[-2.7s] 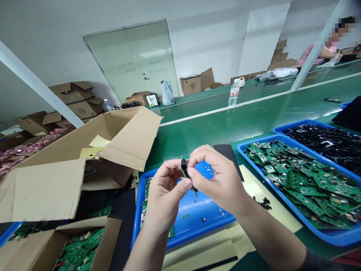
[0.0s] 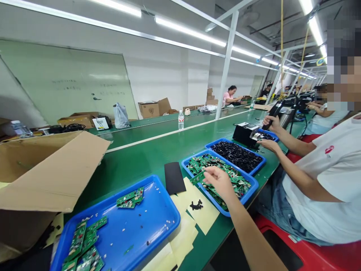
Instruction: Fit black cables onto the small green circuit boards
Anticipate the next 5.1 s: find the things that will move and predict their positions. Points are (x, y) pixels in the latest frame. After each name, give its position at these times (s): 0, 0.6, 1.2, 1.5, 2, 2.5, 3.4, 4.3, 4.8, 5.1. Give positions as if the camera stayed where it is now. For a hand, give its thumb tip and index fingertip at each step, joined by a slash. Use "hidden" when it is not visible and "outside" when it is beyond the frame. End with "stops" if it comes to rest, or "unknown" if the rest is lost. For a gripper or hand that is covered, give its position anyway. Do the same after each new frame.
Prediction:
long thin black strip: (128, 263) (128, 263) outside outside outside outside outside hidden hidden hidden
right hand: (203, 169)/(202, 170) (210, 160)/(212, 159) outside outside outside outside outside unknown

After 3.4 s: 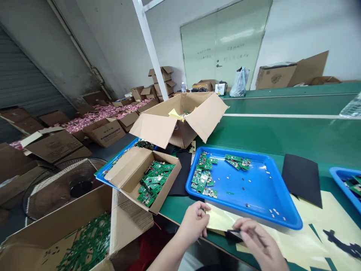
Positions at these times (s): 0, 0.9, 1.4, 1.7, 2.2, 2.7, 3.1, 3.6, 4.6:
long thin black strip: (236, 234) hidden hidden hidden (333, 147) (284, 152) (293, 135) (275, 137) (269, 158)
small green circuit board: hidden hidden hidden (235, 155) (254, 154) (256, 137) (261, 140) (249, 149) (244, 141)
left hand: (210, 215)/(209, 213) (224, 227)/(238, 220) (247, 174)/(244, 170) (248, 162)/(243, 156) (258, 157)/(250, 152) (249, 137)/(249, 136) (256, 148)/(262, 141) (263, 150)/(258, 152) (263, 141)/(255, 143)

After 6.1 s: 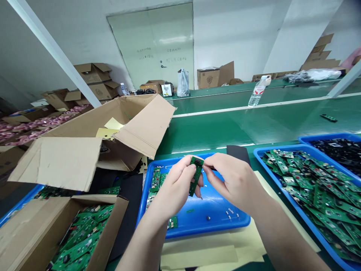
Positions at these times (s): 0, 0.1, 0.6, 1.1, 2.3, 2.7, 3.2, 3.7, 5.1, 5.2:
long thin black strip: (210, 167) (210, 167) (213, 163) hidden (222, 143) (225, 147) (209, 140) (210, 140) (282, 214) (289, 233)
small green circuit board: (195, 175) (195, 175) (198, 167) (201, 168) (206, 160) (204, 161) (205, 177) (210, 182) stops
left hand: (196, 166)/(201, 177) (196, 164)/(200, 178) (198, 159)/(196, 176) (200, 162)/(198, 180) (206, 167)/(215, 164) (202, 164)/(213, 159) (210, 168)/(212, 152) (216, 177)/(216, 156) (215, 191)/(218, 173) (216, 194)/(218, 175)
right hand: (208, 166)/(205, 173) (207, 166)/(205, 173) (208, 160)/(207, 166) (212, 158)/(202, 156) (215, 155)/(214, 160) (217, 159)/(217, 164) (213, 168)/(208, 154) (215, 161)/(208, 163) (214, 193)/(225, 207) (211, 192)/(222, 202)

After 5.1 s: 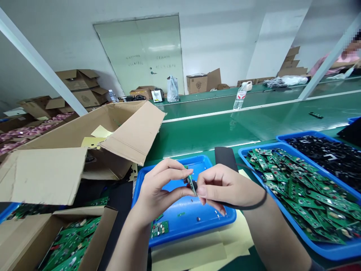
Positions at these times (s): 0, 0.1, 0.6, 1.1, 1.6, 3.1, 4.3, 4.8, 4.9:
long thin black strip: (248, 206) (254, 222) (238, 221) (240, 233) (247, 223) (218, 163) (213, 170) (204, 178) (202, 178)
small green circuit board: (191, 183) (191, 182) (189, 182) (194, 185) (197, 185) (190, 174) (185, 166) (181, 166) (179, 165)
left hand: (196, 192)/(197, 175) (197, 195)/(197, 177) (195, 192)/(192, 175) (194, 191)/(197, 171) (195, 178)/(204, 172) (190, 170)/(190, 187) (185, 170)/(190, 154) (184, 169)/(186, 155) (181, 168)/(182, 154)
right hand: (193, 194)/(205, 206) (192, 193)/(203, 201) (199, 186)/(205, 196) (203, 175)/(206, 188) (206, 170)/(211, 185) (206, 166)/(200, 143) (210, 167)/(199, 170) (205, 178)/(192, 176) (212, 188)/(201, 172)

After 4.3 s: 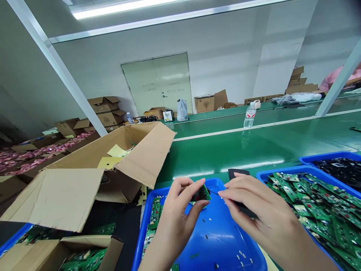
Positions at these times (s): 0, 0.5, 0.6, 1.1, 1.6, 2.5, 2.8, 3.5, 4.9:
long thin black strip: (234, 202) (224, 211) (223, 212) (236, 240) (243, 255) (234, 216) (215, 211) (215, 228) outside
small green circuit board: (201, 193) (198, 194) (196, 193) (206, 198) (206, 199) (212, 213) (213, 219) (210, 211) (237, 227)
left hand: (202, 198)/(206, 181) (200, 197)/(202, 181) (198, 197)/(199, 181) (200, 197)/(206, 188) (203, 202)/(207, 189) (210, 207)/(222, 194) (209, 206)/(221, 203) (209, 205)/(212, 208) (231, 209)/(234, 200)
right hand: (231, 198)/(219, 201) (226, 212)/(211, 209) (236, 227)/(222, 205) (214, 203)/(203, 192) (213, 208)/(201, 186) (217, 206)/(203, 187) (215, 204)/(198, 193) (213, 205)/(196, 195) (243, 240)/(250, 246)

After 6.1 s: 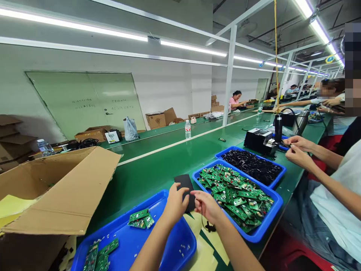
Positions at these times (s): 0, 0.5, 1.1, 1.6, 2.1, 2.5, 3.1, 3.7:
long thin black strip: (202, 221) (199, 235) (197, 229) (198, 231) (199, 233) (201, 232) (184, 228) (141, 242)
small green circuit board: hidden hidden hidden hidden hidden (140, 222) (142, 223) (124, 225)
left hand: (185, 196)/(189, 191) (201, 176)/(197, 172) (200, 175)/(195, 171) (201, 173)/(197, 170) (193, 177)/(190, 174) (144, 221)/(142, 215) (143, 220)/(140, 215) (144, 214)/(142, 224)
right hand: (194, 192)/(191, 192) (184, 201)/(182, 199) (185, 197)/(183, 196) (182, 197)/(183, 198) (185, 202)/(184, 207) (189, 213)/(188, 210) (172, 216)/(171, 216) (146, 205)/(138, 204)

